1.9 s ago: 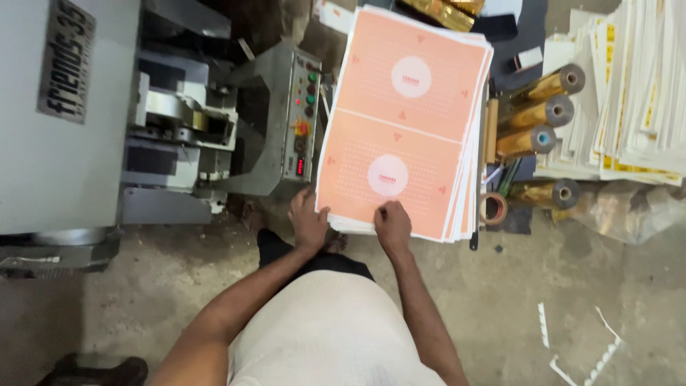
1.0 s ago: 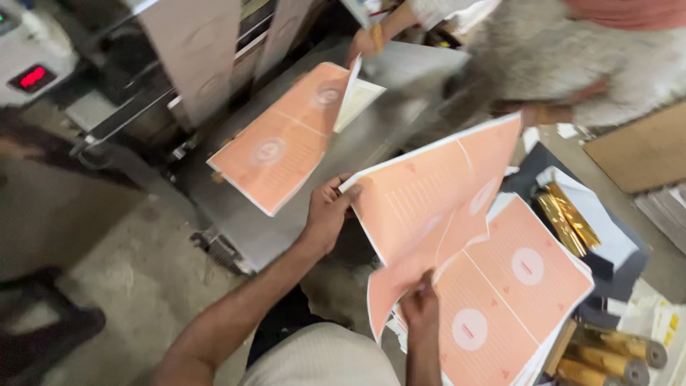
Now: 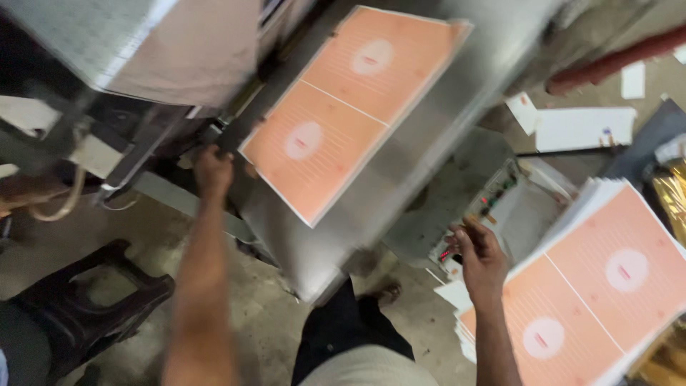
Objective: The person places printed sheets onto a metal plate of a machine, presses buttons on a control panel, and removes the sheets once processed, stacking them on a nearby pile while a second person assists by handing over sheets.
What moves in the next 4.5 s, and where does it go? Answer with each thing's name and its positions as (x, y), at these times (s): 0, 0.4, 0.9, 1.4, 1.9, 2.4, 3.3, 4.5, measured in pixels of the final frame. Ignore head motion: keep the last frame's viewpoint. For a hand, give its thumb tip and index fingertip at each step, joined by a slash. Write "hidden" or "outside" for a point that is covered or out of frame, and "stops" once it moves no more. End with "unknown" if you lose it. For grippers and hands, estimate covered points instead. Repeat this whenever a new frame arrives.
peach printed sheet: (585, 303) (585, 303) (585, 298) (596, 274) (445, 147) (384, 134) hidden (393, 43)
peach printed sheet: hidden hidden hidden (592, 303) (592, 303) (592, 303) (574, 290) (458, 149)
left hand: (235, 143)/(216, 136) (390, 239)/(393, 229) (470, 314)/(467, 300) (576, 290)/(578, 272) (328, 173)/(324, 166) (272, 159)/(265, 152) (459, 316)/(457, 290) (339, 170)/(332, 163)
right hand: (462, 234)/(466, 221) outside (516, 363)/(519, 367) (596, 346)/(589, 321) (474, 193)/(488, 181) (452, 209)/(456, 197) (504, 346)/(508, 351) (494, 191)/(508, 180)

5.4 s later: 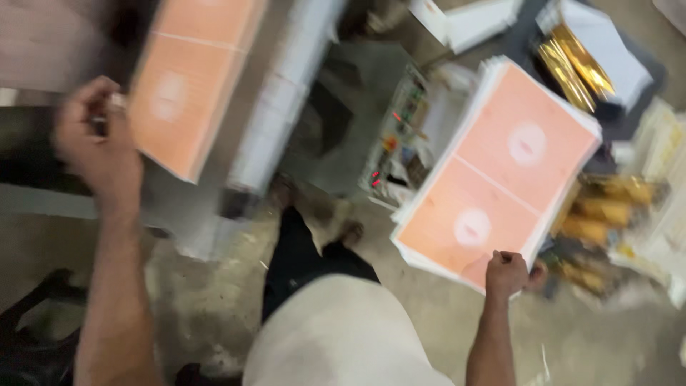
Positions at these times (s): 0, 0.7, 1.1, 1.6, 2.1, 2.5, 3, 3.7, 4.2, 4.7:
peach printed sheet: (498, 182) (514, 193) (530, 199) (429, 48) (244, 61) (177, 44) stops
peach printed sheet: hidden hidden (497, 179) (497, 179) (497, 179) (497, 179) (497, 179) (511, 186) (471, 45) (289, 65)
left hand: (115, 106)/(112, 97) (402, 232)/(397, 214) (474, 191)/(477, 169) (273, 114)/(270, 109) (186, 135)/(176, 133) (132, 120)/(109, 113) (390, 203)/(378, 173) (460, 198)/(459, 187) (298, 111)/(297, 104) (199, 129)/(193, 126)
right hand: (497, 247)/(505, 250) (449, 246)/(451, 247) (491, 239)/(500, 226) (461, 125)/(465, 106) (336, 124)/(342, 110) (399, 163)/(403, 152) (478, 258)/(479, 263) (482, 256)/(498, 248) (495, 144)/(495, 120) (342, 116)/(350, 101)

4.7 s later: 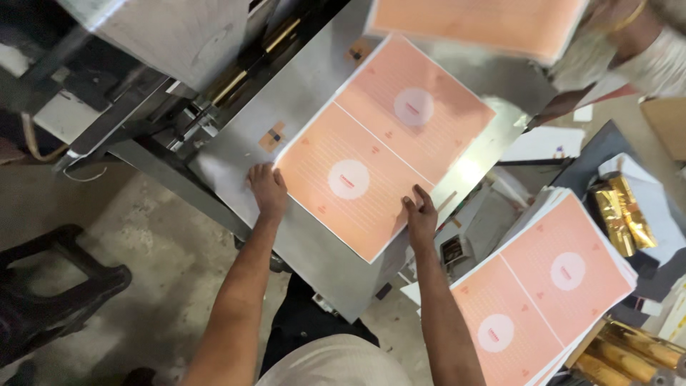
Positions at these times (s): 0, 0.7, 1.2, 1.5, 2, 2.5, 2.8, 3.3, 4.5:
peach printed sheet: (384, 145) (327, 108) (327, 108) (327, 108) (327, 108) (327, 108) hidden hidden hidden
peach printed sheet: (532, 300) (532, 300) (522, 294) (532, 301) (547, 264) (413, 154) (373, 139) (334, 101) hidden
peach printed sheet: hidden hidden hidden hidden (535, 298) (535, 298) (535, 298) (535, 298) (562, 322)
left hand: (279, 166)/(274, 162) (259, 142)/(263, 134) (426, 313)/(421, 291) (447, 317)/(443, 303) (490, 255)/(492, 236) (304, 171)/(300, 165) (270, 160)/(263, 157) (248, 127)/(248, 115) (540, 309)/(545, 289)
right hand: (406, 196)/(416, 184) (494, 335)/(501, 336) (470, 357)/(472, 365) (478, 363)/(482, 363) (537, 318)/(535, 297) (437, 195)/(449, 183) (404, 195)/(410, 184) (488, 309)/(495, 307) (518, 351)/(520, 334)

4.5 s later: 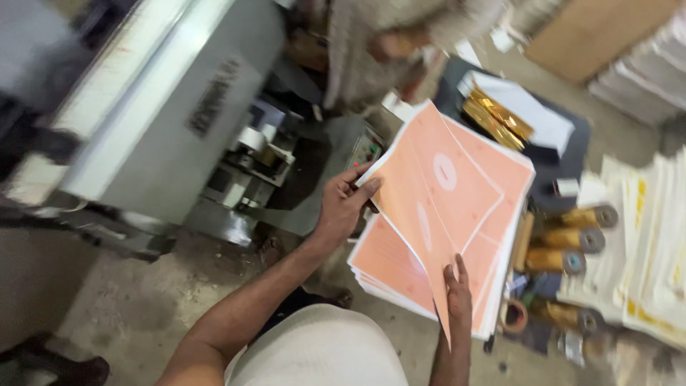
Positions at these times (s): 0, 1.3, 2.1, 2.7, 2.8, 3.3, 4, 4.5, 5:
peach printed sheet: (437, 204) (90, 17) (90, 17) (90, 17) (90, 17) (90, 17) hidden hidden hidden
peach printed sheet: (394, 263) (394, 263) (441, 214) (445, 209) (447, 196) (318, 108) (229, 124) hidden hidden
left hand: (375, 181)/(379, 167) (129, 164)/(124, 169) (358, 267)/(348, 241) (396, 213)/(397, 208) (379, 190)/(382, 185) (212, 163)/(213, 167) (133, 169)/(126, 170) (159, 171)/(158, 163) (356, 246)/(349, 236)
right hand: (450, 266)/(453, 253) (356, 197)/(363, 188) (377, 257)/(383, 261) (458, 294)/(482, 290) (459, 276)/(473, 269) (347, 151)/(355, 140) (253, 137)/(258, 129) (423, 251)/(430, 251) (424, 291)/(429, 295)

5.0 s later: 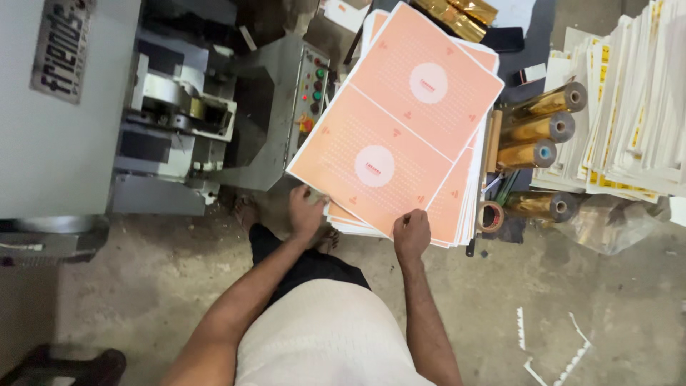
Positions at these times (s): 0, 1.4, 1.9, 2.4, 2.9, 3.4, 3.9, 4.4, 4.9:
peach printed sheet: (401, 122) (213, 85) (346, 85) (406, 165) (293, 56) (153, 61) (126, 79) stops
left hand: (323, 188)/(313, 179) (104, 188)/(105, 187) (249, 214)/(268, 220) (307, 180)/(310, 175) (162, 147)/(161, 137) (78, 155)/(71, 154) (58, 171)/(55, 177) (47, 182)/(38, 182) (87, 241)/(78, 235)
right hand: (401, 213)/(407, 217) (297, 101)/(313, 86) (420, 117)/(423, 108) (455, 212)/(455, 212) (369, 137)/(360, 138) (206, 77)/(222, 73) (184, 109)/(201, 107) (266, 128)/(272, 124) (308, 146)/(315, 140)

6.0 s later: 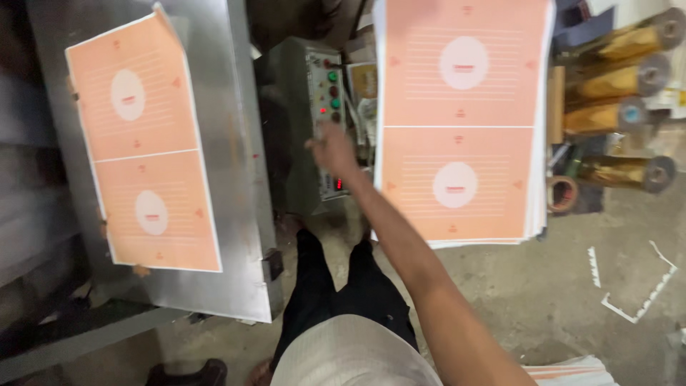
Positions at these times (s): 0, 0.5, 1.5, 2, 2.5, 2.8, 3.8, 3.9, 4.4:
peach printed sheet: (459, 127) (459, 127) (460, 127) (460, 120) (465, 121) (497, 119) (359, 123) (322, 102) (209, 131)
left hand: (279, 342)/(277, 338) (357, 249)/(339, 225) (301, 289)/(282, 271) (76, 385)/outside unknown
right hand: (304, 141)/(315, 120) (509, 213)/(516, 215) (406, 229)/(406, 226) (421, 215)/(427, 213) (466, 202)/(465, 205) (556, 209)/(563, 214) (427, 179)/(404, 176) (395, 157)/(374, 155) (257, 137)/(280, 138)

